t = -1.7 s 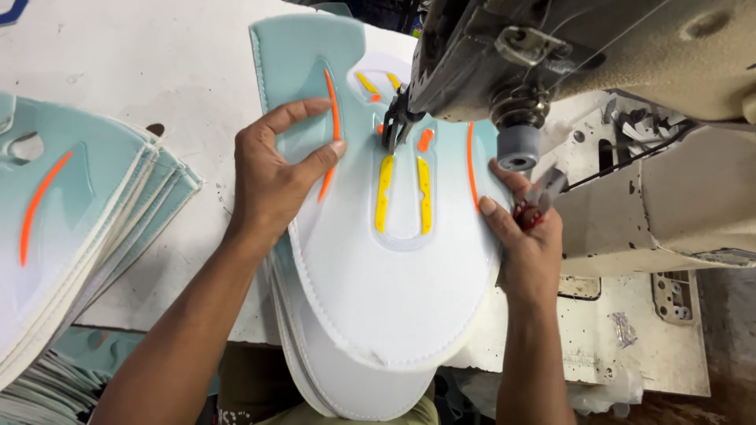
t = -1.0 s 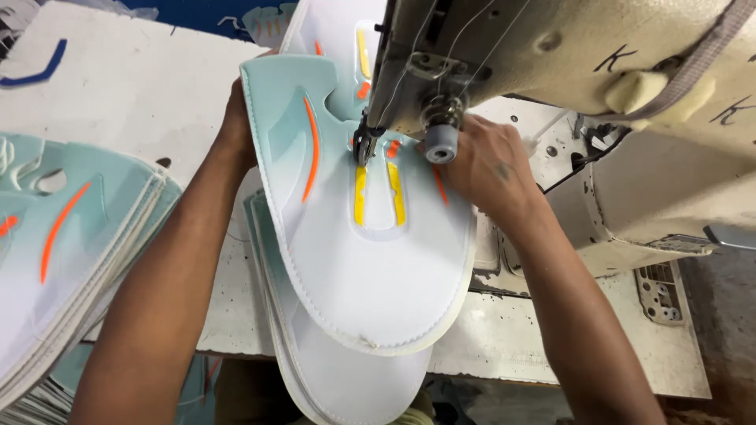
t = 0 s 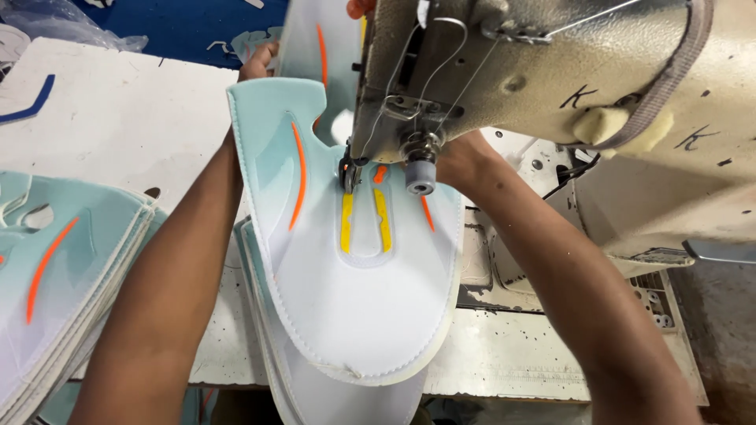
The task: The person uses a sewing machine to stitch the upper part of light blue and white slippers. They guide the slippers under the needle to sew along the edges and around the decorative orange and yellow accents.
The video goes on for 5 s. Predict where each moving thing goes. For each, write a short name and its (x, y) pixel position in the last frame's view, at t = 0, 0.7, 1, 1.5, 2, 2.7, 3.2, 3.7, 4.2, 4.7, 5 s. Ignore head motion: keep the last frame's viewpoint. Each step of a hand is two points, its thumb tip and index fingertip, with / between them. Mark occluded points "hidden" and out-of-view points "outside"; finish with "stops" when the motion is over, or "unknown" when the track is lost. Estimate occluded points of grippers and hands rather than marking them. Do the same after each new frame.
light blue and white shoe upper: (365, 226) (374, 255) (375, 236) (372, 205) (375, 203) (390, 219) (398, 214) (386, 241) (369, 229) (366, 188) (358, 167)
red-handled thread snips: hidden (492, 266) (491, 245) (483, 211) (483, 246) hidden hidden (519, 238) (497, 287) (495, 235) (474, 281)
left hand: (309, 80)/(290, 42) (330, 317)/(323, 264) (336, 297)/(325, 245) (336, 257)/(328, 210) (323, 220)/(327, 177) (333, 272)/(312, 226) (330, 252)/(328, 207) (302, 227)/(258, 158) (277, 255)/(263, 207) (280, 211)/(267, 172) (278, 196)/(258, 159)
right hand: (405, 160)/(402, 142) (447, 273)/(446, 239) (444, 255)/(443, 223) (439, 221)/(439, 199) (429, 256)/(435, 227) (379, 367)/(369, 332) (469, 152)/(477, 142) (478, 262)/(481, 241) (451, 285)/(458, 258) (449, 237)/(457, 228) (449, 207)/(460, 214)

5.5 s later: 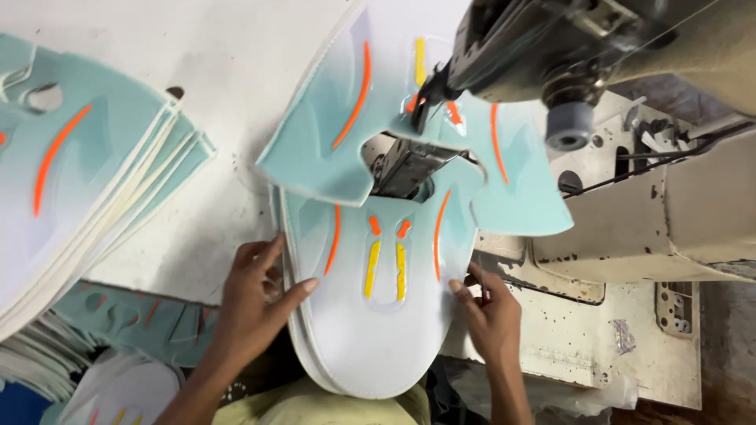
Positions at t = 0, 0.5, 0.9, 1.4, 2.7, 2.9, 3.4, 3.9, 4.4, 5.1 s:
light blue and white shoe upper: (435, 68) (435, 68) (435, 68) (435, 68) (435, 68) (435, 68) outside outside hidden hidden
light blue and white shoe upper: (386, 272) (376, 286) (402, 405) (404, 250) (424, 169) (434, 157) (434, 157) (434, 157) (440, 171) (444, 123)
red-handled thread snips: (476, 287) (477, 309) outside (518, 300) (546, 201) hidden hidden hidden (582, 198) (575, 141)
left hand: (311, 283)/(286, 234) (320, 284)/(279, 239) outside/(307, 413) (348, 207)/(349, 181) (363, 122)/(354, 94) (282, 83)/(250, 57) outside outside (391, 221)/(388, 176) (404, 166)/(399, 116)
right hand: (452, 281)/(465, 263) (443, 296)/(474, 274) (479, 395)/(515, 368) (467, 285)/(493, 256) (502, 199)/(518, 166) (564, 215)/(557, 182) (548, 93)/(537, 102) (512, 89)/(513, 80) (540, 205)/(535, 165) (519, 145)/(524, 117)

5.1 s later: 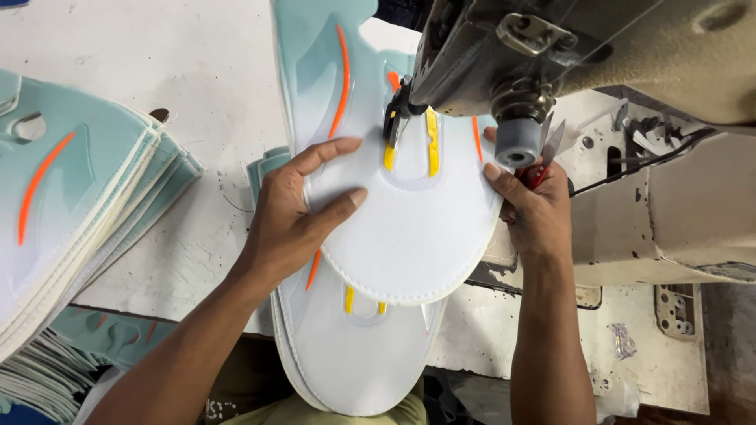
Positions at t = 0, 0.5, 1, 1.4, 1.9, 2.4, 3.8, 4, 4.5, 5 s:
light blue and white shoe upper: (411, 148) (416, 134) (432, 148) (432, 170) (433, 169) (401, 190) (386, 91) stops
light blue and white shoe upper: (365, 312) (365, 312) (365, 312) (365, 312) (365, 312) (365, 312) (365, 312) (365, 312) (367, 311) (362, 396)
red-handled thread snips: (542, 162) (552, 154) (477, 273) (404, 324) (539, 112) (525, 252) (455, 306) (479, 301) (486, 320) (522, 400)
left hand: (364, 198)/(360, 146) (365, 169)/(367, 122) (305, 146)/(237, 79) (384, 227)/(357, 168) (359, 183)/(370, 122) (310, 204)/(296, 133) (298, 308)/(260, 259) (294, 302)/(260, 261) (282, 314)/(238, 255) outside
right hand: (487, 168)/(493, 137) (489, 168)/(502, 173) (436, 261)/(442, 228) (410, 320)/(399, 294) (539, 121)/(550, 120) (479, 249)/(490, 220) (426, 305)/(449, 275) (440, 305)/(455, 280) (445, 325)/(444, 301) (454, 382)/(493, 341)

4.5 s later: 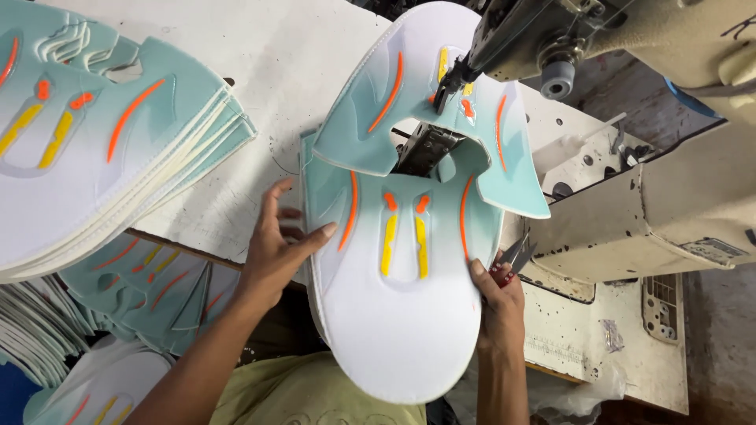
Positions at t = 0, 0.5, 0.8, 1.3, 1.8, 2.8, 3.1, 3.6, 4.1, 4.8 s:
light blue and white shoe upper: (454, 71) (454, 71) (454, 71) (454, 71) (454, 71) (454, 71) (454, 41) outside outside hidden
light blue and white shoe upper: (404, 248) (402, 304) (413, 205) (418, 195) (434, 174) (441, 140) (441, 140) (441, 140) (441, 140) (449, 129)
red-handled thread snips: (510, 262) (539, 330) (510, 248) (531, 228) (548, 193) (584, 164) (518, 99) hidden hidden (564, 156)
left hand: (334, 234)/(296, 185) (321, 306)/(319, 286) (384, 159)/(385, 132) (383, 140)/(381, 119) (398, 119)/(395, 98) (330, 83)/(313, 60) (363, 70)/(376, 78) outside outside (425, 148)/(417, 105)
right hand: (475, 263)/(472, 248) (479, 312)/(514, 283) (466, 237)/(491, 215) (485, 215)/(501, 198) (505, 183)/(515, 169) (588, 163)/(564, 157) (521, 102)/(546, 100) (518, 84)/(526, 75) (562, 89)/(583, 79) (516, 157)/(522, 133)

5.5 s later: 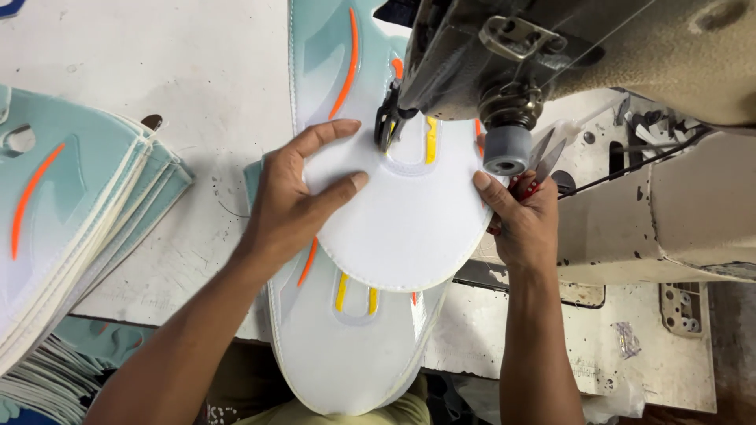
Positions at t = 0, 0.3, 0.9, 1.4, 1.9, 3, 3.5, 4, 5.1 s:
light blue and white shoe upper: (409, 141) (410, 142) (435, 152) (437, 158) (431, 181) (406, 130) (399, 92) stops
light blue and white shoe upper: (357, 301) (357, 301) (357, 301) (357, 301) (357, 301) (357, 301) (357, 301) (357, 301) outside
red-handled thread snips: (535, 171) (520, 215) (446, 276) (508, 221) (563, 172) (545, 219) (550, 198) (453, 316) outside
left hand: (361, 181)/(358, 130) (354, 159)/(362, 108) (377, 267)/(348, 198) (355, 198)/(350, 145) (352, 153)/(370, 103) (312, 143)/(299, 97) (253, 109)/(261, 96) (297, 304)/(245, 256) outside
right hand: (479, 179)/(480, 152) (462, 214)/(467, 186) (413, 256)/(437, 218) (572, 125)/(574, 110) (528, 183)/(531, 168) (492, 213)/(502, 188) (514, 189)/(509, 198) (419, 316)/(447, 292) (457, 420)/(481, 397)

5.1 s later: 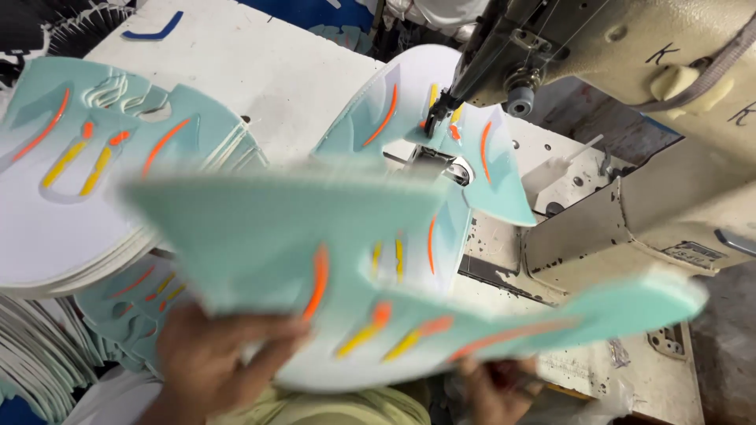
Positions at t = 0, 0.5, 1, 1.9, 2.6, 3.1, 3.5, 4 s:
light blue and white shoe upper: (444, 104) (444, 104) (444, 104) (444, 104) (435, 85) outside (450, 5) (450, 5)
light blue and white shoe upper: (382, 341) (408, 233) (411, 213) (428, 176) (436, 164) (436, 164) (436, 164) (435, 170)
red-handled thread snips: (508, 375) (511, 267) (517, 238) (528, 192) (494, 139) (510, 157) (523, 173) (539, 192)
left hand: (299, 332)/(293, 316) (370, 195)/(366, 176) (374, 170)/(372, 152) (391, 139)/(385, 124) (372, 84)/(379, 84) (421, 28)/(420, 2) (334, 14)/outside (403, 190)/(401, 157)
right hand: (467, 358)/(487, 340) (474, 256)/(484, 251) (480, 227)/(485, 219) (495, 184)/(499, 176) (498, 144)/(513, 136) (474, 106)/(472, 89) (528, 133)/(544, 118) (493, 196)/(499, 175)

